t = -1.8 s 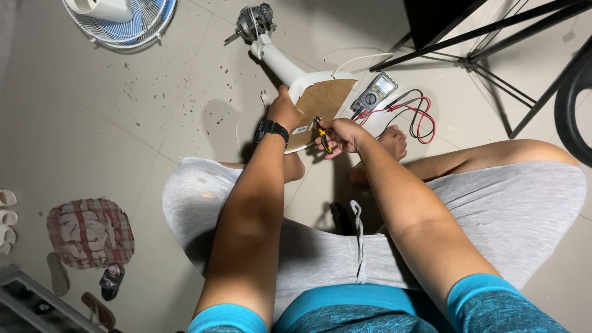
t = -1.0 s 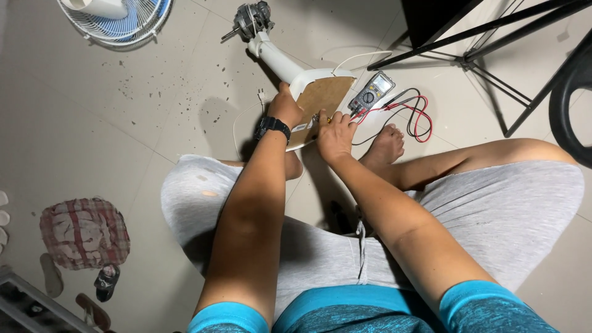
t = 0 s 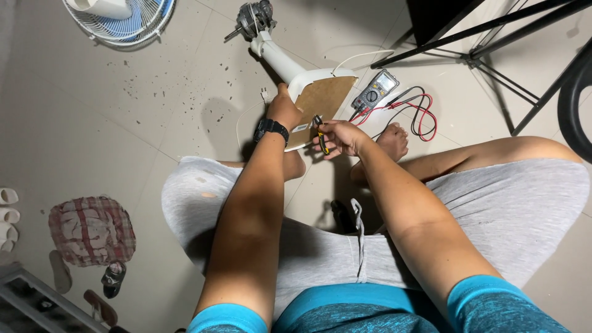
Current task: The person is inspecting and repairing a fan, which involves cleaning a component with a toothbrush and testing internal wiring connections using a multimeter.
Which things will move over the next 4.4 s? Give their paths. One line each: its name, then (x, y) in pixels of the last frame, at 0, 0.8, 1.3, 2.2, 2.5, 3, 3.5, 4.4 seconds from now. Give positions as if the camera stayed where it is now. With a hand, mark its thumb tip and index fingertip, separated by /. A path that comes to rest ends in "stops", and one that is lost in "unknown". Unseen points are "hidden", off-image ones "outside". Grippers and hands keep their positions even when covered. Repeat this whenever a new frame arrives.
yellow-handled pliers: (321, 136) (328, 120) (325, 134) (325, 134) (320, 120) (329, 124) (327, 128) (338, 116)
left hand: (298, 109)/(286, 90) (300, 109)/(287, 91) (300, 109)/(288, 91) (300, 109)/(289, 91) (301, 108)/(287, 91) (301, 109)/(290, 91) (312, 107)/(297, 92) (311, 108)/(296, 94)
right hand: (320, 125)/(316, 123) (324, 130)/(325, 120) (325, 123)/(320, 120) (324, 125)/(318, 122) (324, 131)/(323, 115) (328, 115)/(327, 115) (326, 114)/(321, 121) (327, 114)/(327, 116)

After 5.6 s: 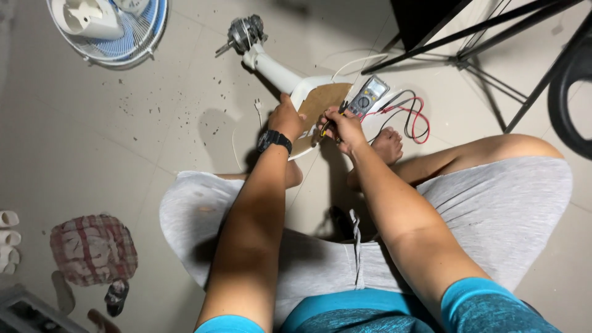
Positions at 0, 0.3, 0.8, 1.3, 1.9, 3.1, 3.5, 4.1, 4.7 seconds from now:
yellow-handled pliers: (332, 120) (363, 79) outside hidden outside hidden hidden hidden hidden
brown fan base cover board: (317, 109) (318, 121) (326, 137) (327, 148) (333, 147) (322, 147) (319, 124) (313, 125) (328, 115)
white fan stand with motor: (287, 80) (288, 88) (292, 103) (296, 113) (296, 118) (292, 112) (285, 86) (280, 84) (290, 77)
left hand: (301, 114)/(286, 100) (302, 122)/(286, 107) (309, 128)/(301, 106) (307, 140)/(305, 118) (310, 146)/(305, 125) (295, 136)/(304, 108) (297, 114)/(296, 85) (297, 103)/(296, 80) (318, 97)/(313, 71)
right hand: (327, 111)/(330, 107) (351, 71)/(356, 60) outside unknown

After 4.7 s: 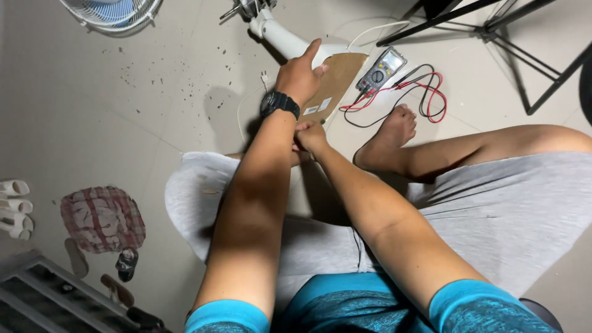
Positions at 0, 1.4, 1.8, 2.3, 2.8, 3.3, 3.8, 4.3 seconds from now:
brown fan base cover board: (330, 88) (347, 93) (355, 88) (370, 92) (385, 81) (381, 50) (363, 54) (317, 34)
white fan stand with motor: (293, 47) (278, 47) (272, 50) (273, 56) (271, 58) (273, 67) (275, 79) (234, 95)
left hand: (321, 68)/(316, 40) (304, 45)/(299, 26) (295, 42)/(290, 24) (292, 50)/(287, 31) (294, 54)/(298, 40) (303, 70)/(297, 47) (302, 65)/(295, 52) (267, 60)/(259, 46)
right hand: (294, 133)/(295, 133) (347, 144)/(344, 130) (362, 135)/(354, 126) (407, 119)/(387, 123) (416, 106)/(406, 103) (428, 77)/(420, 74) (420, 72)/(414, 69) (390, 46)/(381, 41)

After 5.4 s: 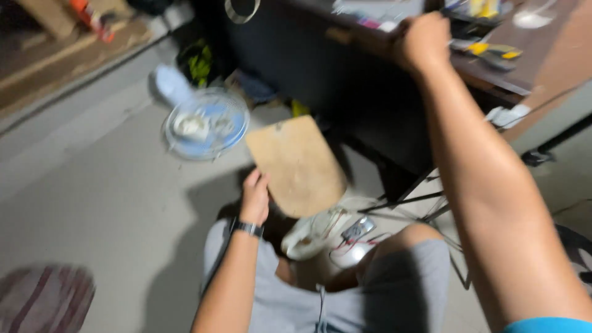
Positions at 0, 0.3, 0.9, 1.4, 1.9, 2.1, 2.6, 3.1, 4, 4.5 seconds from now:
brown fan base cover board: (296, 166) (230, 163) (164, 194) (150, 198) (124, 203) (131, 198) (140, 202) (145, 203) (163, 213) (166, 213)
pink and white toothbrush: hidden hidden hidden (203, 197) (199, 195) (182, 210) (210, 195) (164, 202) (166, 191) (184, 175)
left hand: (267, 175)/(271, 167) (203, 182)/(207, 172) (135, 210)/(143, 203) (123, 212)/(130, 210) (109, 217)/(109, 219) (111, 217)/(113, 218) (120, 213)/(122, 214) (132, 211)/(133, 214) (136, 219)/(140, 222) (140, 220)/(142, 224)

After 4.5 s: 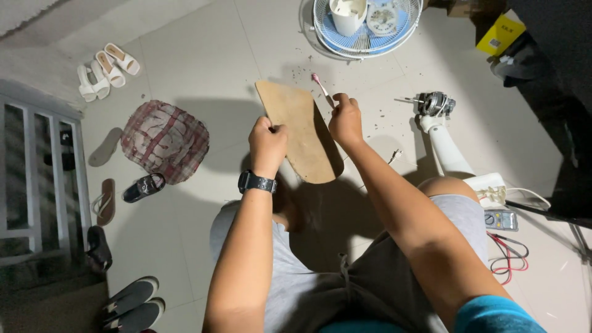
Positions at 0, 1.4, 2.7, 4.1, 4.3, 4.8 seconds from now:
brown fan base cover board: (302, 130) (284, 129) (292, 131) (291, 107) (294, 105) (304, 111)
pink and white toothbrush: (326, 93) (320, 121) (325, 87) (325, 110) (319, 113) (325, 115)
left hand: (277, 127)/(277, 131) (276, 127)/(274, 127) (282, 130)/(280, 131) (304, 115)/(283, 103) (301, 112)/(287, 102) (293, 112)/(293, 109)
right hand: (336, 113)/(334, 101) (338, 132)/(328, 124) (341, 108)/(335, 96) (355, 125)/(342, 118) (352, 128)/(340, 121) (358, 128)/(345, 124)

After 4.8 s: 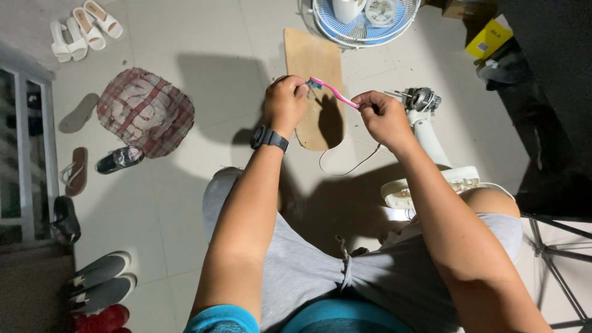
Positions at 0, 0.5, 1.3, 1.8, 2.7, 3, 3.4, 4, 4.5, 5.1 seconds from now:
brown fan base cover board: (315, 89) (320, 91) (363, 140) (370, 134) (343, 105) (339, 94) (328, 102) (324, 102) (330, 108) (327, 114)
pink and white toothbrush: (337, 94) (400, 86) (406, 111) (415, 105) (413, 86) (411, 86) (363, 86) (332, 65) (350, 68) (321, 71)
left hand: (304, 88)/(304, 86) (305, 86)/(302, 85) (273, 88)/(274, 86) (276, 74)/(267, 67) (299, 81)/(299, 81) (283, 63)/(300, 72) (312, 95)/(309, 88) (313, 97)/(313, 90) (312, 102)/(313, 95) (313, 104)/(315, 100)
right hand: (368, 110)/(355, 105) (390, 104)/(382, 112) (403, 134)/(401, 134) (412, 130)/(411, 129) (394, 107)/(392, 99) (387, 106)/(385, 97) (364, 104)/(371, 98) (349, 101)/(345, 84) (357, 96)/(349, 88) (343, 103)/(333, 90)

